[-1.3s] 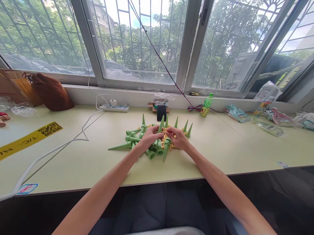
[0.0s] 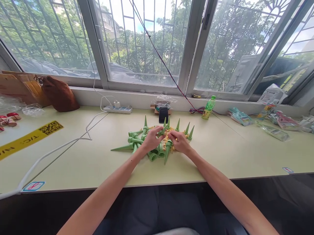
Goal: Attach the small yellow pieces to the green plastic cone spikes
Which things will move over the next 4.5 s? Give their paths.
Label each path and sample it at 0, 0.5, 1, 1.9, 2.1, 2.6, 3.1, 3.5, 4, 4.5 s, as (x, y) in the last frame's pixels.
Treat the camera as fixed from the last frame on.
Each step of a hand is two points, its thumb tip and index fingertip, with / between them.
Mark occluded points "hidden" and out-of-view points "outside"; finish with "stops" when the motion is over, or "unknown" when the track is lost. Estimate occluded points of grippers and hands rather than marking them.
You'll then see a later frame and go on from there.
green plastic cone spike: (163, 129) (163, 130) (167, 135) (193, 135) (195, 136) (193, 139) (193, 139) (192, 138) (192, 137) (191, 134)
right hand: (168, 134)/(171, 141) (166, 134)/(169, 141) (165, 135)/(163, 132) (194, 123)/(194, 128) (194, 128)/(196, 134) (193, 131)/(198, 136) (193, 130)/(196, 135) (192, 129)/(195, 135) (190, 128)/(193, 133) (189, 126)/(191, 131)

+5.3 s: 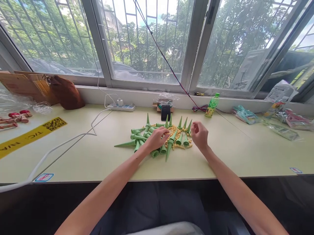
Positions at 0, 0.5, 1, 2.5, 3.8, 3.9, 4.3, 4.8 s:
green plastic cone spike: (180, 122) (181, 121) (171, 123) (169, 128) stops
right hand: (192, 124)/(192, 124) (179, 123)/(177, 120) (177, 121)/(173, 116) (184, 127)/(181, 125) (182, 132)/(177, 127) (182, 132)/(177, 127) (182, 132)/(177, 128) (181, 133)/(176, 130)

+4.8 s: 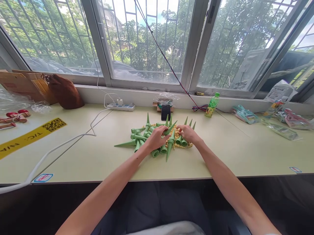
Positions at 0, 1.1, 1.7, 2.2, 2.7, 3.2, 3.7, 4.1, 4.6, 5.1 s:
green plastic cone spike: (170, 129) (165, 124) (166, 125) (168, 125) stops
small yellow plastic piece: (178, 129) (168, 130) (167, 130) (168, 131) stops
right hand: (181, 133)/(176, 130) (171, 129)/(169, 129) (169, 131)/(168, 131) (171, 130)/(169, 131) stops

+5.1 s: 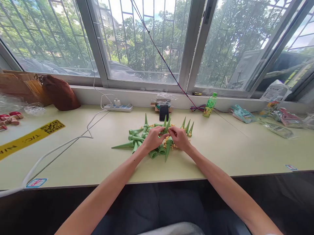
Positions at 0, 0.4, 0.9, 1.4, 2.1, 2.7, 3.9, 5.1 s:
left hand: (169, 134)/(168, 129) (169, 133)/(167, 129) (168, 131)/(165, 129) (167, 131)/(167, 127) (165, 133)/(166, 129) (166, 134)/(166, 127) (162, 128)/(163, 127) (169, 131)/(167, 127)
right hand: (169, 130)/(168, 134) (169, 130)/(167, 133) (167, 133)/(165, 134) (169, 130)/(167, 130) (169, 132)/(167, 132) (169, 129)/(168, 131) (174, 125)/(173, 129) (171, 128)/(169, 128)

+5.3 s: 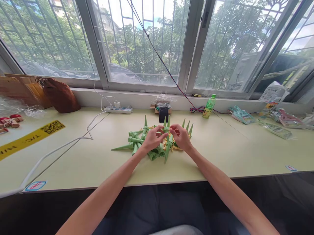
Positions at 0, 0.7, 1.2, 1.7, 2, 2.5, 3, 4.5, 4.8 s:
left hand: (169, 134)/(166, 129) (168, 135)/(167, 129) (167, 132)/(164, 128) (167, 134)/(166, 129) (168, 136)/(168, 131) (169, 133)/(167, 131) (166, 128)/(163, 127) (169, 135)/(166, 127) (168, 133)/(166, 128)

